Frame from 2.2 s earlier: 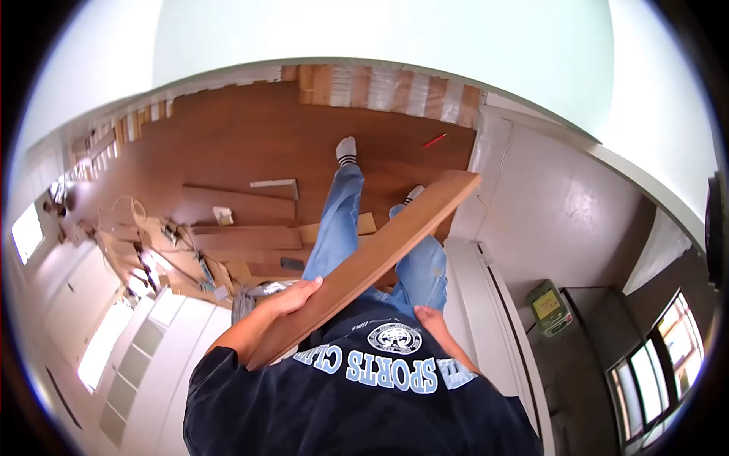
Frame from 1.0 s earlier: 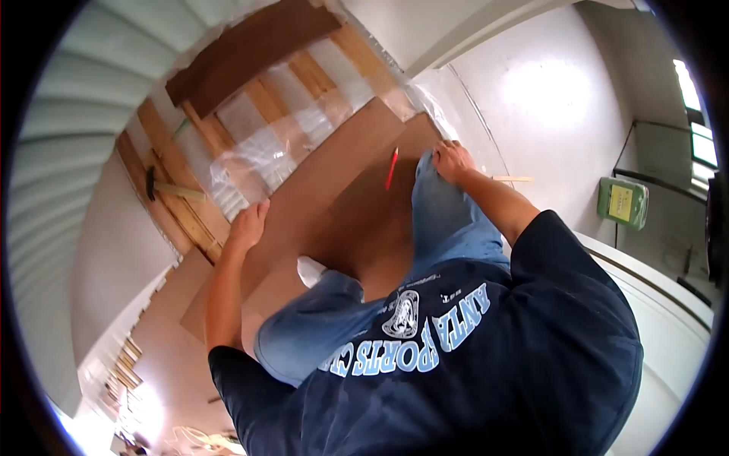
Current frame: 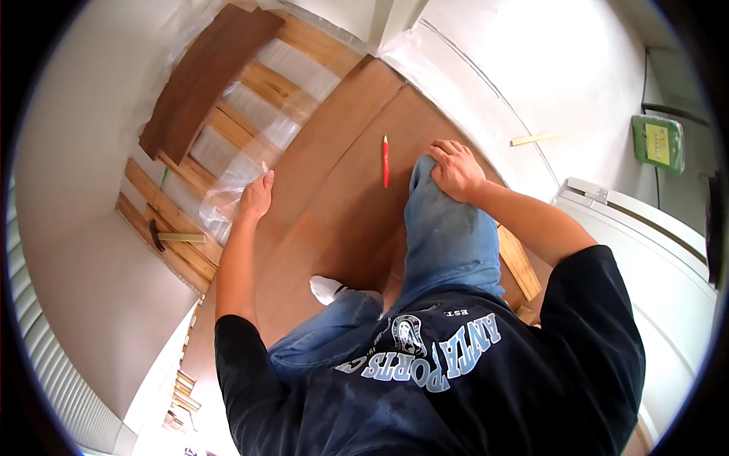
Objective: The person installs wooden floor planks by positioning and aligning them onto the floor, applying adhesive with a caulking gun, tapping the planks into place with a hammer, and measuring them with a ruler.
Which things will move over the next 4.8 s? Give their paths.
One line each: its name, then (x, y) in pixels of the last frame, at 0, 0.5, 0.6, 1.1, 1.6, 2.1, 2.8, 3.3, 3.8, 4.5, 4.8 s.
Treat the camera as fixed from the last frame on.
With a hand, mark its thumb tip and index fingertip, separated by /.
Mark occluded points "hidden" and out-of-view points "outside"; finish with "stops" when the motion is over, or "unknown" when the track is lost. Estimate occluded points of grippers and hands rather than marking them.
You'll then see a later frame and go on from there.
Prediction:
brown wooden floor plank: (287, 182) (296, 183) (291, 191) (283, 187) (283, 187) (283, 187) (275, 214) (259, 235) (256, 238) (289, 194) (299, 174)
left hand: (270, 172)/(269, 179) (274, 168)/(266, 165) (272, 169)/(262, 168) (220, 253)/(217, 253) (253, 280)/(250, 276) (254, 226)/(239, 218) (238, 262)/(225, 257) (241, 280)/(226, 273) (246, 283)/(229, 278) (268, 286)/(247, 278) (267, 292)/(248, 279)
right hand: (439, 165)/(428, 149) (435, 165)/(421, 153) (430, 168)/(417, 156) (438, 170)/(425, 158) (430, 172)/(416, 156) (437, 170)/(444, 168) (415, 177)/(407, 163) (285, 225)/(268, 236) (274, 208)/(255, 200) (314, 135)/(312, 113) (320, 127)/(319, 111)

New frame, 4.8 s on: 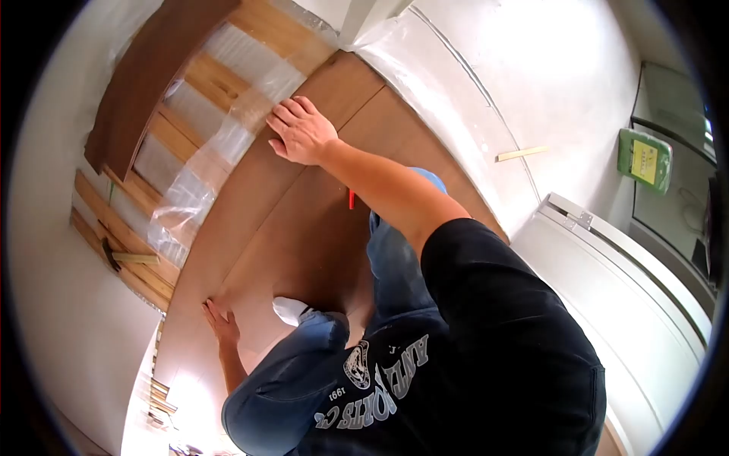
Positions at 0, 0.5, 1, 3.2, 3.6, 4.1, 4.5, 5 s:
brown wooden floor plank: (253, 182) (252, 199) (205, 228) stops
left hand: (227, 311)/(206, 299) (235, 312)/(217, 297) (265, 335)/(244, 326) unknown
right hand: (272, 141)/(272, 119) (272, 143)/(268, 120) (300, 166)/(280, 162) unknown

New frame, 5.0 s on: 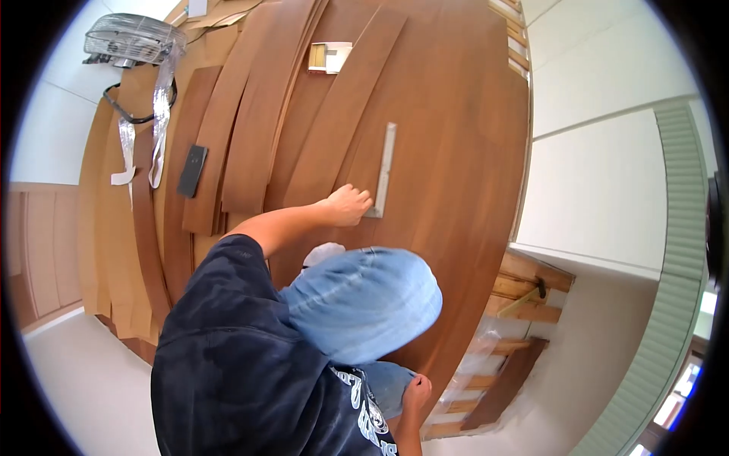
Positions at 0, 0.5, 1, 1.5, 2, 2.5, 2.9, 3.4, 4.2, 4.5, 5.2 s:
black caulking gun with blue and white cartridge: outside outside outside outside outside outside outside (518, 318) (362, 422) (344, 421) (334, 420)
metal L-shaped square ruler: (384, 180) (412, 100) stops
left hand: (356, 211)/(359, 205) (338, 68)/(336, 55) (271, 57)/(258, 45) (266, 55)/(257, 44) (264, 57)/(257, 46) (264, 59)/(258, 48) (264, 54)/(257, 39) (268, 58)/(261, 45) (339, 136)/(340, 130) (401, 238)/(392, 239) (447, 356)/(434, 353)
right hand: (418, 377)/(416, 375) (392, 327)/(393, 326) (432, 253)/(431, 253) (363, 16)/(363, 14) outside outside outside (458, 348)/(486, 346) (343, 423)/(354, 431) (327, 419)/(333, 430) (317, 417)/(325, 430)

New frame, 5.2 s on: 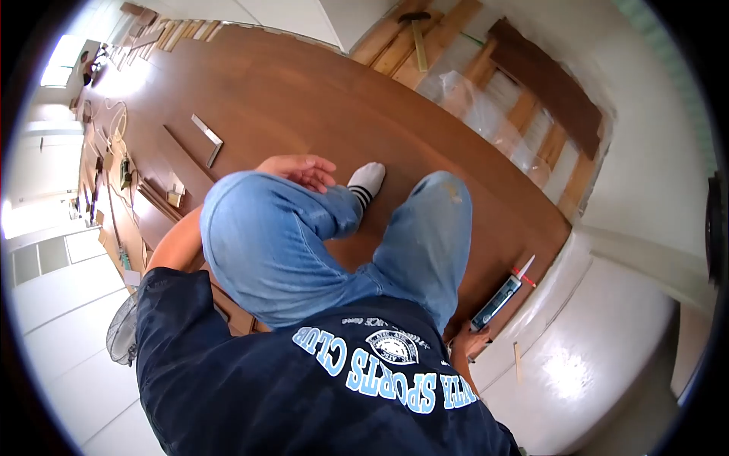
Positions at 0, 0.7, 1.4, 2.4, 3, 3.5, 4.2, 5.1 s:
brown wooden floor plank: (467, 148) (467, 148) (467, 148) (455, 161) (453, 149) (450, 141) (459, 148) (448, 136)
left hand: (314, 159)/(331, 169) (353, 68)/(357, 63) (356, 67)/(360, 59) (403, 85)/(407, 80) (410, 81)/(408, 81) (406, 85)/(407, 80) (413, 88)/(415, 81) (370, 91)/(360, 83)
right hand: (470, 322)/(492, 324) (494, 203)/(500, 203) (508, 230)/(511, 232) (507, 232)/(510, 234) (474, 154)/(489, 137) (476, 151)/(491, 135) (482, 159)/(502, 146) (486, 174)/(507, 161)

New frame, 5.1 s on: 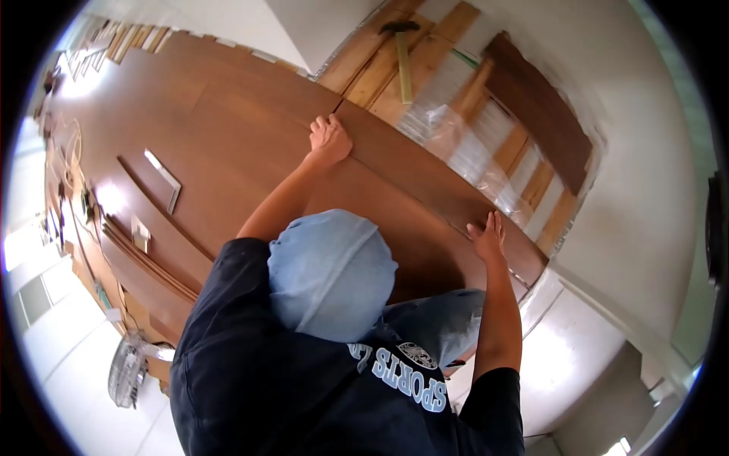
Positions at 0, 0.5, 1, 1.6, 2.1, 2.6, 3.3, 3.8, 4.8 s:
brown wooden floor plank: (433, 188) (425, 177) (396, 164) (315, 139) (315, 139) (315, 139) (395, 160) (423, 156) (465, 206)
brown wooden floor plank: (256, 71) (256, 71) (256, 71) (215, 70) (203, 68) (219, 64) (238, 69) stops
left hand: (345, 133)/(333, 121) (339, 129)/(331, 121) (263, 131)/(254, 121) (274, 106)/(256, 94) (271, 106)/(252, 94) (271, 109)/(263, 96) (297, 116)/(295, 102) (354, 101)/(343, 104) (318, 114)/(320, 113)
right hand: (469, 227)/(492, 211) (469, 204)/(487, 189) (442, 185)/(456, 167) (303, 103)/(322, 86) (288, 94)/(301, 84) (278, 77)/(291, 70) (451, 196)/(464, 180) (458, 219)/(479, 200) (450, 354)/(467, 354)

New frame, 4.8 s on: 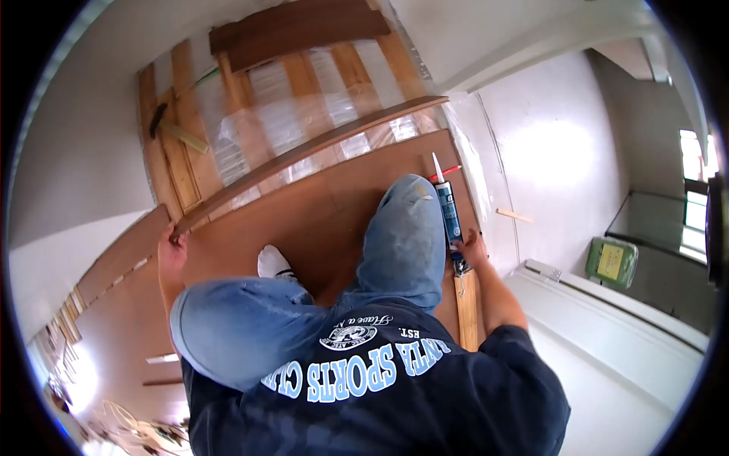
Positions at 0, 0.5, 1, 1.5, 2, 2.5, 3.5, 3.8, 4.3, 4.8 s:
brown wooden floor plank: (302, 152) (285, 161) (232, 183) (197, 204) (197, 207) (177, 231) (203, 208) (208, 203) (200, 218) (206, 201)
black caulking gun with blue and white cartridge: (450, 219) (481, 213) (371, 187) (185, 226) (203, 204) (192, 224) (197, 224) (205, 223) (239, 223) (274, 207)
left hand: (173, 226)/(175, 224) (165, 225)/(172, 223) (161, 223)/(170, 216) (160, 222)/(171, 215) (160, 223)/(171, 216) (162, 222)/(173, 216) (161, 222)/(174, 217) (162, 221)/(174, 216) (185, 223)/(177, 207) (178, 218)/(184, 209)
right hand: (455, 243)/(470, 227) (469, 247)/(481, 236) (476, 350)/(434, 198) (199, 380)/(180, 209) (271, 331)/(257, 252) (249, 282)/(242, 249) (255, 266)/(245, 246) (256, 264)/(249, 240) (297, 270)/(286, 246) (341, 265)/(328, 242)

